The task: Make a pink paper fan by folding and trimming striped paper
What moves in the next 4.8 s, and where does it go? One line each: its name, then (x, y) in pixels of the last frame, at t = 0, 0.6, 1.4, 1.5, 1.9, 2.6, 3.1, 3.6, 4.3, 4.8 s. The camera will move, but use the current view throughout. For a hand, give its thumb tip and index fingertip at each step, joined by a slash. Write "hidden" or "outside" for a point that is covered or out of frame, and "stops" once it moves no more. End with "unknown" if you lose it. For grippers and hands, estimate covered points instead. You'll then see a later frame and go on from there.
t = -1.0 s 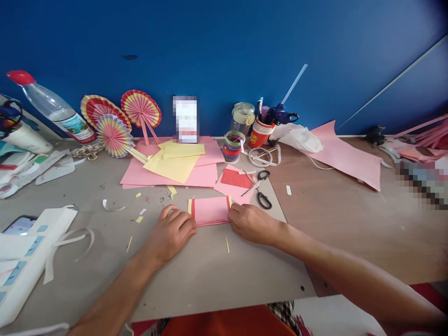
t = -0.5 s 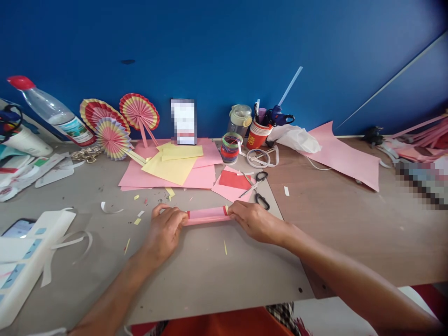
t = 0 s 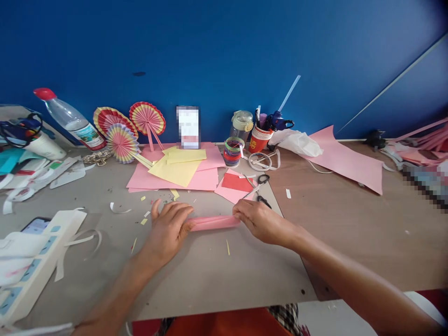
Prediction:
pink paper with red and yellow stripes: (214, 222) (218, 232) (220, 238) (219, 241) (219, 248) (221, 247) (222, 246) (220, 246) stops
left hand: (193, 220)/(194, 213) (213, 218)/(211, 226) (212, 218)/(213, 231) (212, 220)/(213, 232) (209, 227)/(212, 235) (200, 230)/(202, 239) (203, 235)/(203, 240) (197, 228)/(203, 236) (200, 236)/(198, 245) (200, 236)/(198, 245)
right hand: (241, 214)/(238, 220) (242, 216)/(237, 223) (218, 224)/(223, 227) (220, 226)/(224, 229) (229, 228)/(231, 235) (232, 230)/(236, 235) (232, 229)/(237, 234) (232, 229)/(237, 235) (229, 230)/(234, 237) (229, 229)/(231, 237)

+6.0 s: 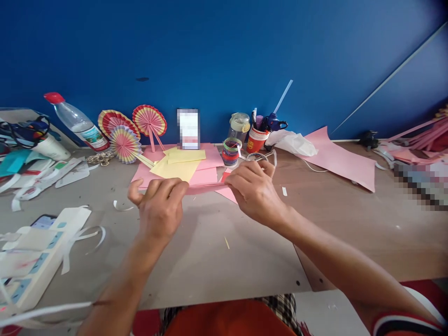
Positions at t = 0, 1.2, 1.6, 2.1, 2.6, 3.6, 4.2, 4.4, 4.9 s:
pink paper with red and yellow stripes: (206, 188) (211, 238) (212, 243) (213, 244) (214, 246) (215, 247) (222, 245) (224, 243) (223, 235)
left hand: (174, 194)/(188, 191) (183, 223)/(192, 228) (183, 233)/(193, 237) (184, 236)/(194, 239) (186, 243)/(195, 245) (184, 246)/(196, 243) (208, 229)/(211, 235) (208, 228)/(211, 236) (209, 224)/(214, 228)
right hand: (236, 183)/(229, 191) (233, 219)/(232, 226) (236, 223)/(235, 232) (239, 227)/(235, 235) (236, 229)/(234, 236) (238, 235)/(233, 239) (239, 230)/(231, 234) (239, 225)/(231, 218) (237, 220)/(235, 226)

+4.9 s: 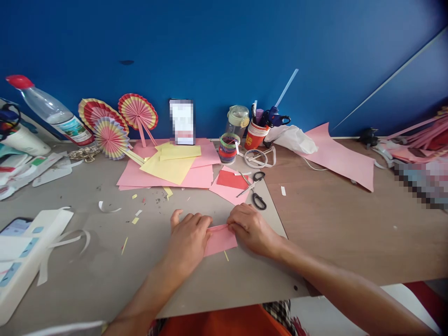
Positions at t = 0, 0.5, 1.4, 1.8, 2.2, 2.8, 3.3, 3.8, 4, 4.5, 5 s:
pink paper with red and yellow stripes: (218, 239) (216, 235) (205, 201) (207, 225) (206, 225) (206, 223) (206, 223) (206, 223) (206, 223) (212, 221) (209, 219)
left hand: (204, 227)/(209, 232) (194, 226)/(205, 234) (175, 207)/(184, 206) (180, 237)/(189, 241) (181, 236)/(186, 240) (179, 232)/(184, 242) (174, 235)/(186, 240) (173, 238)/(186, 243) (184, 235)/(187, 240) (192, 223)/(195, 230) (189, 222)/(195, 223)
right hand: (234, 223)/(231, 230) (236, 218)/(233, 226) (235, 199)/(229, 205) (239, 226)/(231, 233) (233, 228)/(227, 231) (232, 225)/(233, 230) (233, 223)/(230, 229) (235, 226)/(231, 231) (232, 224)/(233, 228) (233, 213)/(232, 219) (235, 209)/(230, 215)

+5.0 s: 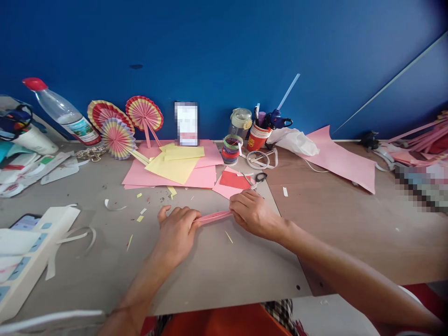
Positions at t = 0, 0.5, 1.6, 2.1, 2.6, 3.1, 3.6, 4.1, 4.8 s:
pink paper with red and yellow stripes: (213, 217) (213, 216) (210, 218) (212, 205) (206, 200) (204, 199) (198, 201) (198, 215) (202, 209)
left hand: (193, 220)/(199, 222) (195, 217)/(199, 223) (201, 213)/(203, 225) (196, 200)/(202, 204) (181, 200)/(189, 196) (198, 196)/(204, 186) (199, 147)/(202, 153) (190, 243)/(193, 225) (181, 210)/(188, 214)
right hand: (239, 208)/(234, 214) (217, 218)/(213, 197) (218, 209)/(219, 219) (228, 197)/(227, 205) (229, 195)/(227, 202) (229, 193)/(224, 201) (223, 195)/(220, 203) (224, 205)/(220, 213) (227, 203)/(221, 208)

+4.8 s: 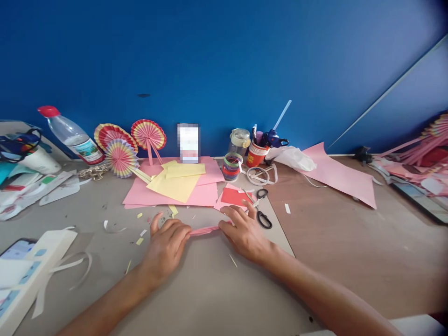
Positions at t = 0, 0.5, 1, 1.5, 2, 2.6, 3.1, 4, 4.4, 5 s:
pink paper with red and yellow stripes: (205, 231) (207, 241) (208, 242) (209, 245) (210, 262) stops
left hand: (184, 232)/(191, 236) (182, 250)/(190, 257) (187, 250)/(192, 256) (187, 252)/(187, 259) (186, 254)/(184, 259) (183, 248)/(186, 255) (183, 247)/(186, 255) (174, 254)/(182, 266) (173, 258)/(184, 267) (192, 252)/(184, 265)
right hand: (230, 223)/(224, 228) (237, 243)/(232, 252) (232, 243)/(231, 250) (237, 248)/(236, 255) (236, 250)/(233, 252) (235, 244)/(233, 250) (236, 242)/(234, 250) (237, 251)/(232, 257) (244, 256)/(235, 260) (237, 250)/(237, 257)

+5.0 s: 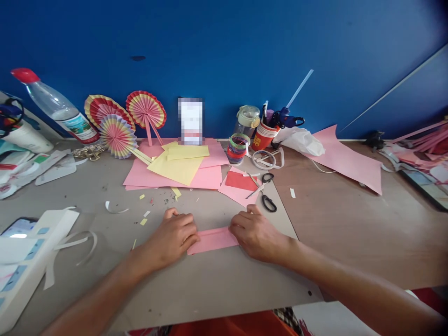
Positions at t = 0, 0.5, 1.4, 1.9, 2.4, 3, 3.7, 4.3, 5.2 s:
pink paper with red and yellow stripes: (213, 240) (212, 241) (211, 242) (210, 237) (199, 207) (209, 224) stops
left hand: (196, 233)/(188, 245) (196, 230)/(191, 238) (194, 233)/(196, 242) (191, 231)/(197, 236) (175, 217)/(185, 218) (184, 231)/(192, 238) (189, 224)/(194, 232) stops
right hand: (240, 231)/(240, 238) (230, 225)/(233, 230) (234, 230)/(230, 232) (238, 227)/(229, 232) (230, 209)/(222, 214) (232, 226)/(229, 232) (229, 222)/(226, 230) (227, 221)/(227, 227) (232, 222)/(233, 230)

